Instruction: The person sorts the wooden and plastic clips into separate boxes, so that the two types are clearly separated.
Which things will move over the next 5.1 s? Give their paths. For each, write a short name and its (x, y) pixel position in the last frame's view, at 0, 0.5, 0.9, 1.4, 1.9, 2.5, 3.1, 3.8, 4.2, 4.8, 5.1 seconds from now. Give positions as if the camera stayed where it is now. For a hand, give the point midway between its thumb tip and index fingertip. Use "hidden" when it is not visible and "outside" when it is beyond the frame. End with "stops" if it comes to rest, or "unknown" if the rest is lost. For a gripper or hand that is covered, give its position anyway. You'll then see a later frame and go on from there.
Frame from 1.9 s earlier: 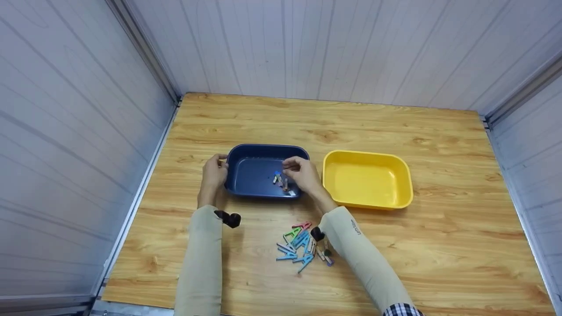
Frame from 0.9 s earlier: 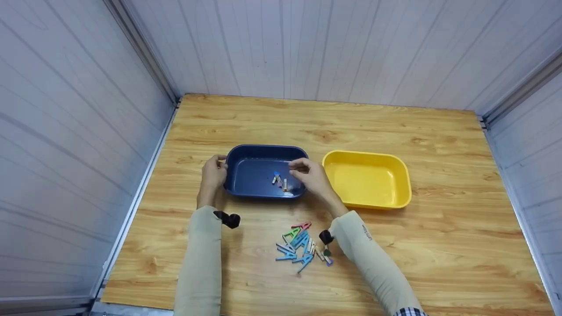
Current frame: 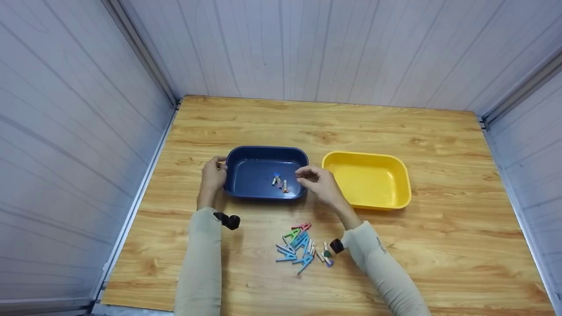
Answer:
right hand: (294, 175) (299, 181) (307, 185) (315, 194) (319, 202) (320, 211) (321, 221) (322, 235) (319, 240) (320, 246) (319, 246)

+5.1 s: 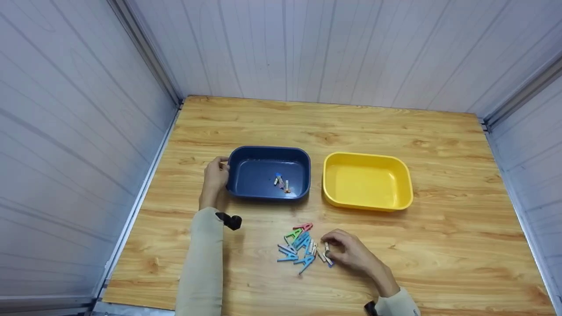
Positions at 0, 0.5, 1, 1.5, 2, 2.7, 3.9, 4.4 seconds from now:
wooden clip with green ornament: (328, 250) (327, 248) (327, 247) (327, 246) (326, 243) (325, 226) (309, 194) (302, 188)
right hand: (321, 246) (320, 245) (321, 242) (322, 242) (322, 239) (322, 221) (307, 191) (299, 185)

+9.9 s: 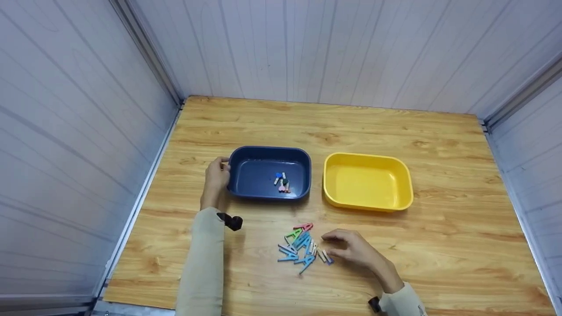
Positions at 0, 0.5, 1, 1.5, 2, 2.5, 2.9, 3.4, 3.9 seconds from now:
wooden clip with purple ornament: (327, 256) (326, 255) (326, 254) (328, 252) (329, 248) (323, 239) (318, 228) (314, 213) (306, 197)
right hand: (322, 243) (321, 250) (322, 251) (323, 250) (323, 242) (320, 234) (316, 224) (312, 207) (305, 192)

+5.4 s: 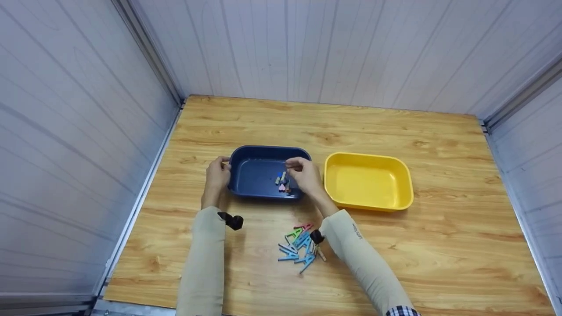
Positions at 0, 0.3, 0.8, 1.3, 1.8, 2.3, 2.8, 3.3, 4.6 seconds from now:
right hand: (284, 165) (285, 166) (292, 170) (303, 174) (311, 189) (317, 209) (319, 224) (314, 240) (319, 243)

